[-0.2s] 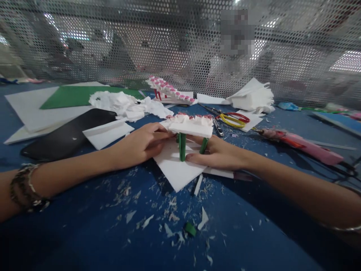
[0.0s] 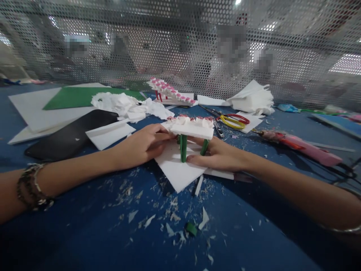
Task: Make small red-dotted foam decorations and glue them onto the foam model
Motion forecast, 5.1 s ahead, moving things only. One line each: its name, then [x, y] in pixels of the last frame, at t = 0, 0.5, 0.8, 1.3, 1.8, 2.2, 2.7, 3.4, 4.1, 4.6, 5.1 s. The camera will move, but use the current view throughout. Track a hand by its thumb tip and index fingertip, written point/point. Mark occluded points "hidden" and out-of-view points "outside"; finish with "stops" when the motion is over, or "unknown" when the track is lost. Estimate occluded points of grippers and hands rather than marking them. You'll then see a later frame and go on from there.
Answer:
white foam model with green pillars: [186, 148] [186, 147] [186, 147] [185, 146] [186, 146] [186, 145] [186, 144] [189, 119] [184, 142] [188, 142] [193, 143]
left hand: [164, 146]/[178, 139] [163, 146]/[177, 139] [164, 145]/[175, 140] [164, 145]/[177, 138] [163, 145]/[175, 137] [163, 146]/[177, 139] [165, 143]/[169, 138] [143, 105]/[143, 102] unknown
right hand: [188, 161]/[180, 149] [188, 161]/[180, 151] [188, 161]/[178, 140] [188, 161]/[178, 145] [187, 160]/[179, 135] [188, 160]/[176, 142] [189, 156]/[181, 131] [209, 121]/[207, 124] [200, 135]/[190, 136] [200, 133]/[193, 139] [202, 135]/[192, 136]

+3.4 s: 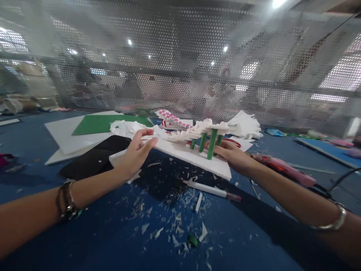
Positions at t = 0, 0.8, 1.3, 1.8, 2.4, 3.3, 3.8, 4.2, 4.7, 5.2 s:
white foam model with green pillars: [189, 146] [185, 165] [188, 165] [192, 165] [195, 149] [183, 142] [187, 146] [187, 146] [185, 143] [198, 134]
right hand: [204, 149]/[202, 150] [197, 160]/[190, 159] [197, 158]/[192, 162] [199, 159]/[191, 159] [219, 152]/[210, 143] [213, 150]/[217, 152] [215, 144]/[220, 149] [217, 134]/[223, 148] [200, 139]/[202, 143] [206, 133]/[206, 132]

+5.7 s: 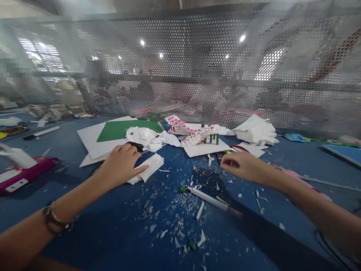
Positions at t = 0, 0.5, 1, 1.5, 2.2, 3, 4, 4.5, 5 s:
creased white paper sheet: [150, 166] [146, 163] [162, 164] [192, 163] [215, 185] [207, 180] [238, 173] [244, 174] [260, 169]
white pen with red tip: [213, 201] [215, 196] [231, 174] hidden hidden hidden hidden hidden hidden
left hand: [144, 163]/[139, 157] [143, 168]/[136, 170] [155, 151]/[158, 150] [189, 163]/[191, 147] [205, 183]/[208, 171] outside/[215, 256] [199, 258]/[196, 261] [201, 211]/[208, 194] [206, 222]/[200, 217]
right hand: [220, 168]/[223, 171] [227, 200]/[221, 200] [237, 177]/[235, 178] [195, 166]/[196, 153] [223, 164]/[218, 167] [218, 169]/[213, 159] [252, 165]/[244, 156] [259, 167]/[254, 163] [284, 164]/[279, 161]

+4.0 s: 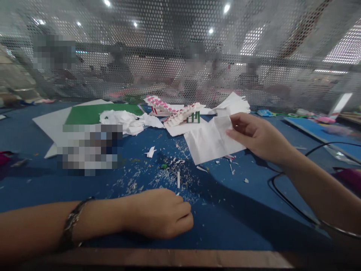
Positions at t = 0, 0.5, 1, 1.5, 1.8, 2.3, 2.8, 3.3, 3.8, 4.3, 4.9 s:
creased white paper sheet: [213, 140] [217, 140] [231, 133] [236, 141] [236, 140] [236, 143] [209, 148] [200, 167] [197, 168] [199, 179] [194, 178]
left hand: [181, 213]/[178, 215] [183, 178]/[189, 164] [187, 186]/[183, 184] [177, 174]/[176, 177] [206, 173]/[203, 164] [184, 141]/[187, 134] [195, 144]/[192, 151] [196, 164]/[198, 165] [175, 160]/[173, 164] [177, 205]/[184, 180] [172, 200]/[182, 187]
right hand: [225, 131]/[219, 124] [230, 132]/[227, 130] [250, 126]/[246, 124] [253, 135]/[252, 134] [252, 135]/[251, 134] [252, 138]/[250, 136] [240, 148]/[234, 122] [213, 167]/[217, 133] [219, 159]/[214, 141] [216, 168]/[207, 151] [224, 182]/[224, 187]

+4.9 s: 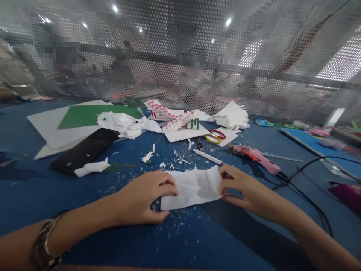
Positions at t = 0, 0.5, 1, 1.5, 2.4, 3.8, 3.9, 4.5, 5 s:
creased white paper sheet: [191, 188] [194, 184] [193, 178] [194, 176] [193, 177] [188, 177] [188, 177] [186, 173] [186, 173]
left hand: [166, 211]/[178, 198] [169, 194]/[176, 199] [180, 211]/[175, 213] [181, 204]/[175, 209] [175, 211]/[178, 207] [184, 205]/[180, 205] [184, 204]/[180, 206] [181, 195]/[175, 200] [178, 195]/[178, 196]
right hand: [221, 193]/[221, 199] [221, 189]/[218, 190] [189, 212]/[189, 211] [191, 206]/[191, 210] [186, 212]/[184, 208] [196, 208]/[198, 206] [197, 206]/[198, 207] [194, 196]/[197, 204] [197, 198]/[197, 201]

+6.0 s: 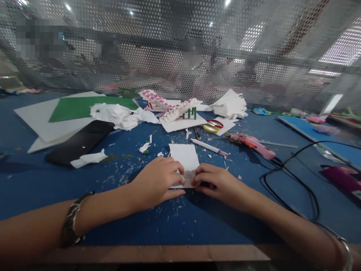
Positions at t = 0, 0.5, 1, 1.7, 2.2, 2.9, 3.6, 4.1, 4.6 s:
creased white paper sheet: [185, 162] [188, 160] [190, 163] [190, 161] [190, 161] [190, 160] [191, 160] [192, 160] [180, 171]
left hand: [182, 191]/[181, 185] [190, 188]/[185, 186] [185, 190]/[182, 191] [186, 191]/[182, 193] [188, 191]/[183, 194] [187, 189]/[183, 192] [184, 189]/[184, 191] [187, 180]/[184, 184] [186, 168]/[183, 174]
right hand: [197, 187]/[193, 189] [195, 188]/[194, 191] [196, 192]/[195, 196] [193, 192]/[193, 194] [193, 190]/[193, 194] [193, 188]/[193, 191] [194, 189]/[194, 191] [191, 178]/[191, 180] [187, 167]/[183, 168]

